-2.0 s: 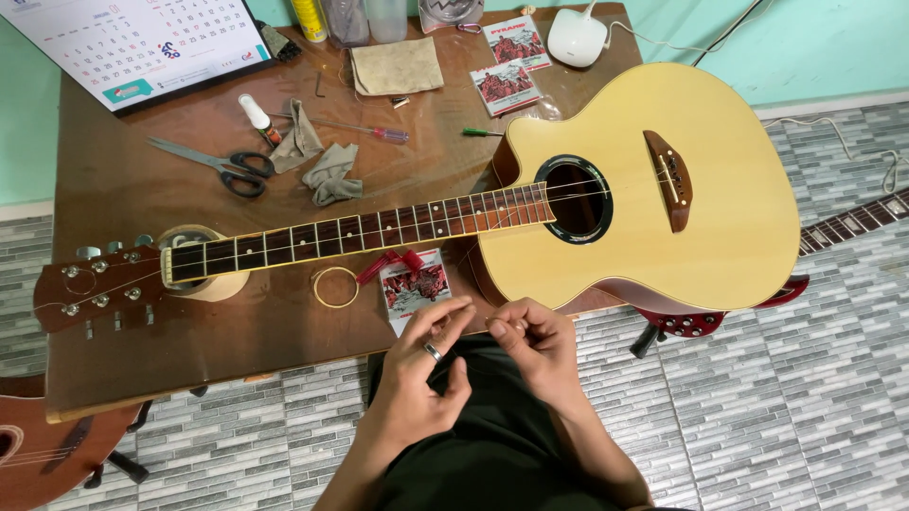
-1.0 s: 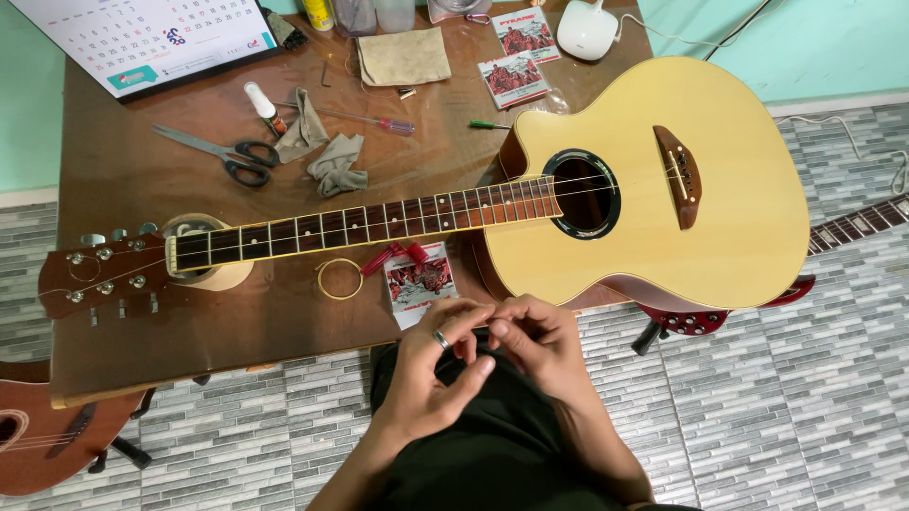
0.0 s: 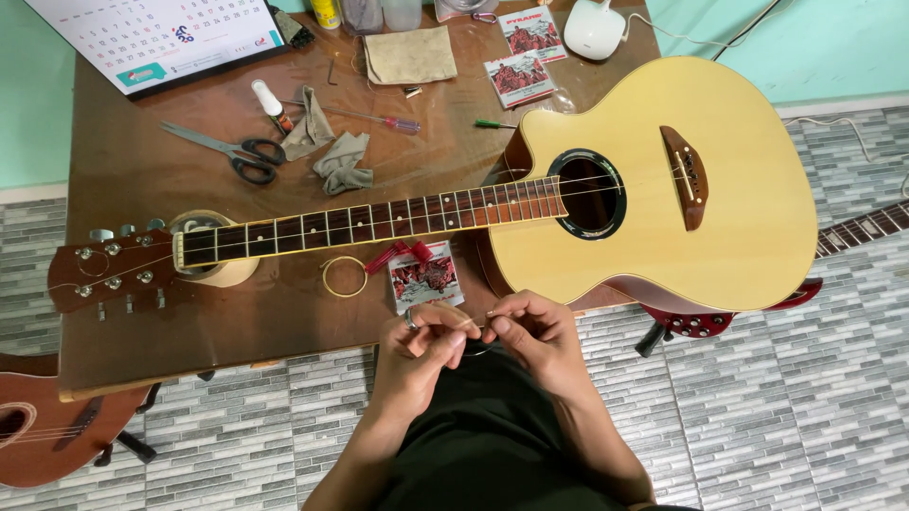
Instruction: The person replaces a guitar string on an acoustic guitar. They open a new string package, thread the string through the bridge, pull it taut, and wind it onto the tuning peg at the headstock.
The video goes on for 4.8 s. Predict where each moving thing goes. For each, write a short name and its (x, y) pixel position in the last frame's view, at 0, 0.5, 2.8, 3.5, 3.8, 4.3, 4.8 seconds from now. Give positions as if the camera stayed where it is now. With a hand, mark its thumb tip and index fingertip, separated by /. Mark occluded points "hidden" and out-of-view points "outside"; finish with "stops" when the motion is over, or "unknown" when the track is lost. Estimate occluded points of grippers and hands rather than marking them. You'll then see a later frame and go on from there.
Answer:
thin metal guitar string: (480, 325) (484, 328) hidden (391, 228) (382, 229) (343, 230) (304, 224)
left hand: (468, 334)/(465, 328) (479, 338)/(468, 330) (142, 273)/(146, 271) unknown
right hand: (493, 322)/(488, 315) (496, 336)/(492, 326) (330, 297)/(300, 303) (694, 140)/(707, 141) (676, 143)/(690, 139) (184, 211)/(182, 213) (249, 227)/(222, 145)

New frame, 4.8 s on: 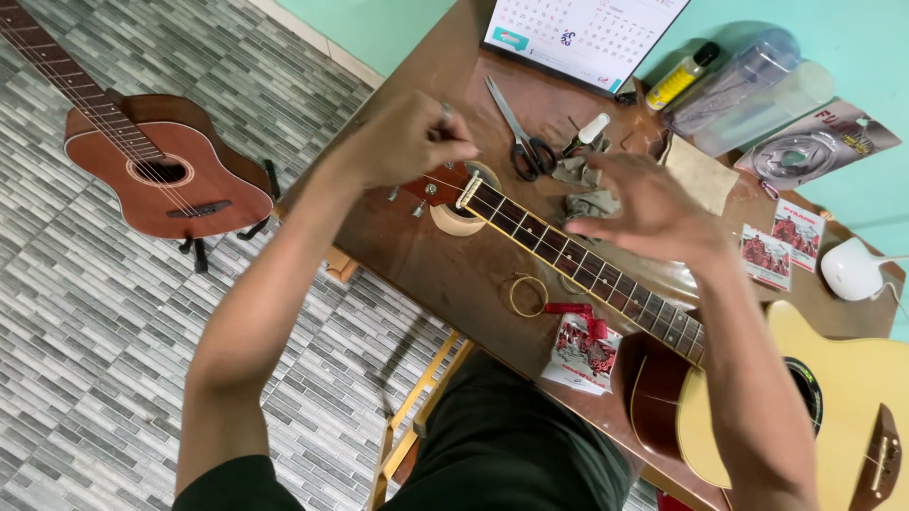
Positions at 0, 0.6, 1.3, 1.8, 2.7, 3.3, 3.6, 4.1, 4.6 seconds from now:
thin metal guitar string: (604, 263) (596, 265) (577, 253) (577, 256) (557, 250) (555, 249) (556, 249) (554, 249) (568, 251)
left hand: (475, 153)/(461, 177) (480, 163)/(468, 179) (472, 157)/(469, 161) (466, 160)/(465, 168) (438, 158)/(449, 165) (434, 163)/(436, 172) (434, 163)/(443, 169) (435, 152)/(440, 167) (442, 148)/(434, 161)
right hand: (564, 231)/(579, 155) (496, 175)/(488, 168) (482, 169)/(482, 168) (462, 181)/(457, 182) (460, 181)/(463, 189) (454, 178)/(462, 191) (452, 178)/(458, 188) (453, 170)/(454, 182) (444, 175)/(454, 167)

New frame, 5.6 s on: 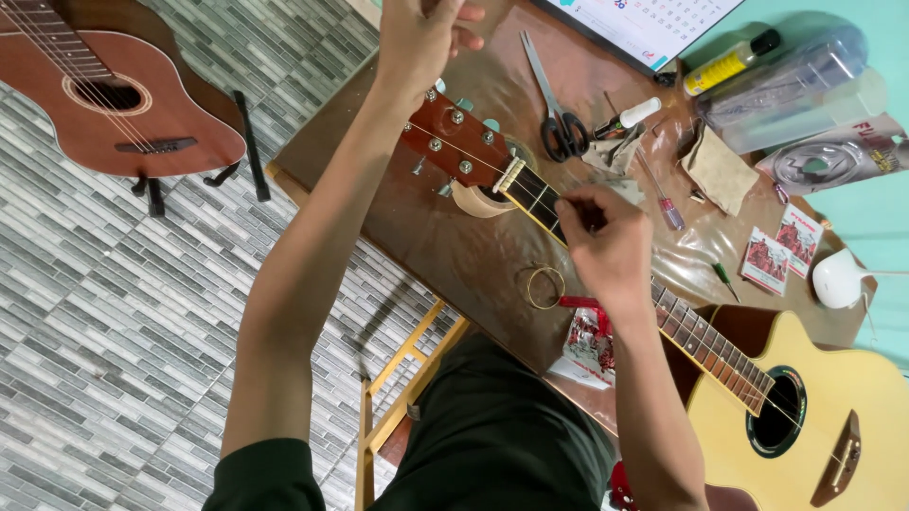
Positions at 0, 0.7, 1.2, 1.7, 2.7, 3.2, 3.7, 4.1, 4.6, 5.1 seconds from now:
thin metal guitar string: (561, 199) (544, 178) (539, 177) (538, 167) (463, 190) (535, 152) (563, 96) (513, 103) (567, 202) (566, 202)
right hand: (562, 206)/(558, 202) (550, 180)/(544, 169) (539, 186)/(540, 174) (547, 176)/(538, 170) (479, 192)/(466, 184) (550, 147)/(535, 147) (579, 94)/(570, 102) (536, 120)/(532, 89) (507, 119)/(500, 120) (509, 123)/(504, 121)

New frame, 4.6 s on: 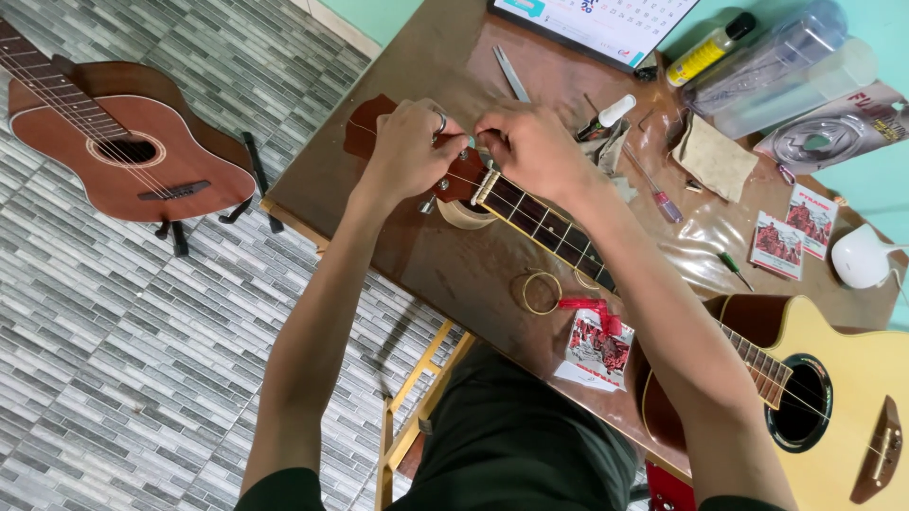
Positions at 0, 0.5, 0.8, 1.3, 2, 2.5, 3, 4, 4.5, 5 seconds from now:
thin metal guitar string: (547, 210) (547, 211) (548, 212) (549, 213) (556, 222) (561, 226) stops
right hand: (479, 137)/(472, 139) (482, 141)/(477, 139) (483, 139)/(478, 138) (487, 142)/(485, 143) (500, 146)/(488, 148) stops

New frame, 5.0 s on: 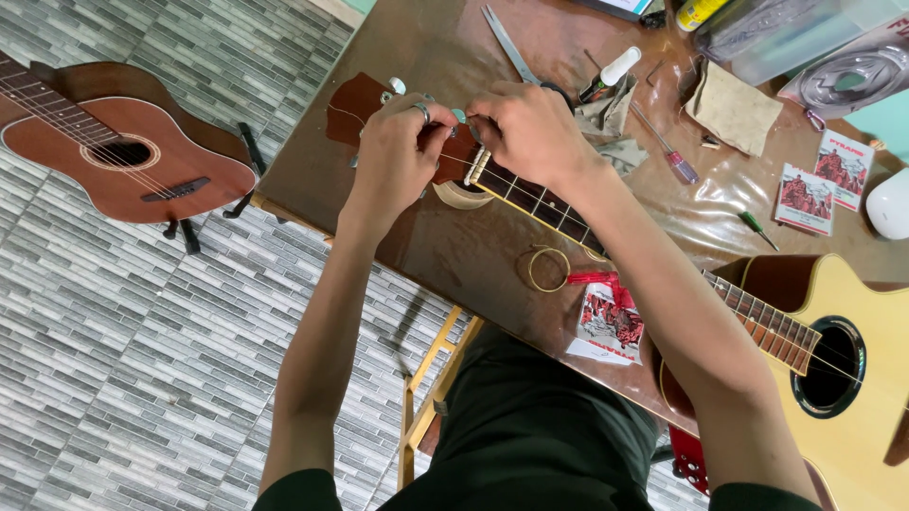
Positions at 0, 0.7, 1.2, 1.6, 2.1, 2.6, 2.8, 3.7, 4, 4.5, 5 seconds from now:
thin metal guitar string: (561, 203) (562, 203) (562, 201) (556, 201) (567, 205) (572, 206) (576, 206) (563, 202) (595, 228) (576, 211) (571, 200)
left hand: (447, 126)/(452, 126) (445, 127)/(451, 125) (447, 115)/(446, 103) (442, 111)/(456, 114) (447, 113)/(455, 117) (441, 105)/(444, 97) (493, 149)/(501, 144) (368, 93)/(380, 107) (465, 155)/(465, 164) (457, 141)/(459, 109) (452, 110)/(456, 105)
right hand: (489, 121)/(477, 121) (485, 116)/(478, 118) (476, 108)/(472, 113) (499, 95)/(493, 86) (498, 168)/(499, 172) (511, 154)/(504, 157) (517, 158)/(508, 156) (475, 129)/(473, 122) (451, 125)/(443, 150) (475, 142)/(472, 157) (465, 91)/(494, 123)

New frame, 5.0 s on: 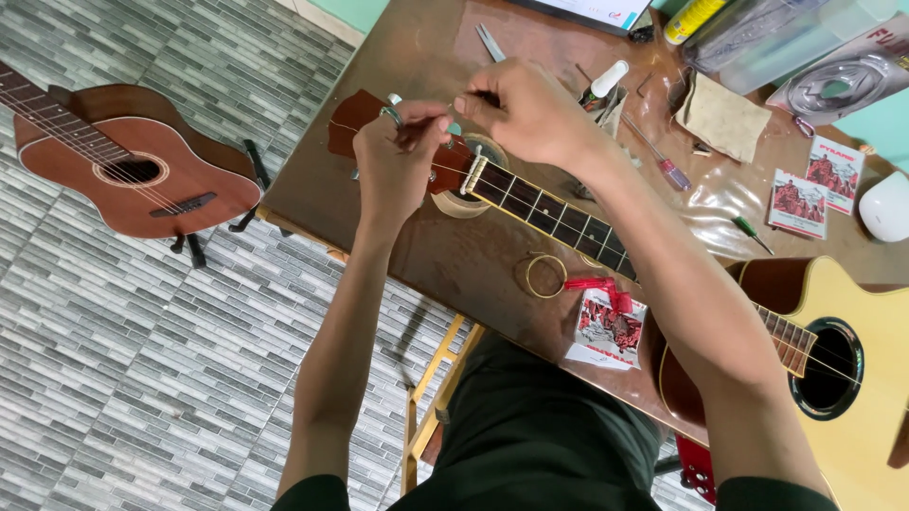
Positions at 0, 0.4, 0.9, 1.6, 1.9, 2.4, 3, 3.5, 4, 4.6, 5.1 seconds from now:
thin metal guitar string: (561, 203) (567, 206) (565, 206) (566, 210) (565, 210) (589, 228) (613, 247) (595, 236) (599, 233) (601, 234) (591, 220)
left hand: (446, 119)/(449, 115) (406, 88)/(406, 79) (365, 70)/(369, 67) (469, 168)/(465, 160) (498, 184)/(486, 165) (488, 180)/(478, 176) (432, 172)/(437, 167) (455, 267)/(453, 256) (446, 274)/(438, 266) (425, 238)/(417, 232) (443, 108)/(434, 97)
right hand: (458, 102)/(486, 131) (482, 71)/(491, 99) (465, 139)/(459, 142) (447, 137)/(448, 146) (445, 134)/(450, 146) (449, 118)/(452, 128) (431, 169)/(416, 203) (563, 281)/(570, 264) (685, 344)/(726, 328) (742, 367)/(743, 349) (615, 224)/(614, 221)

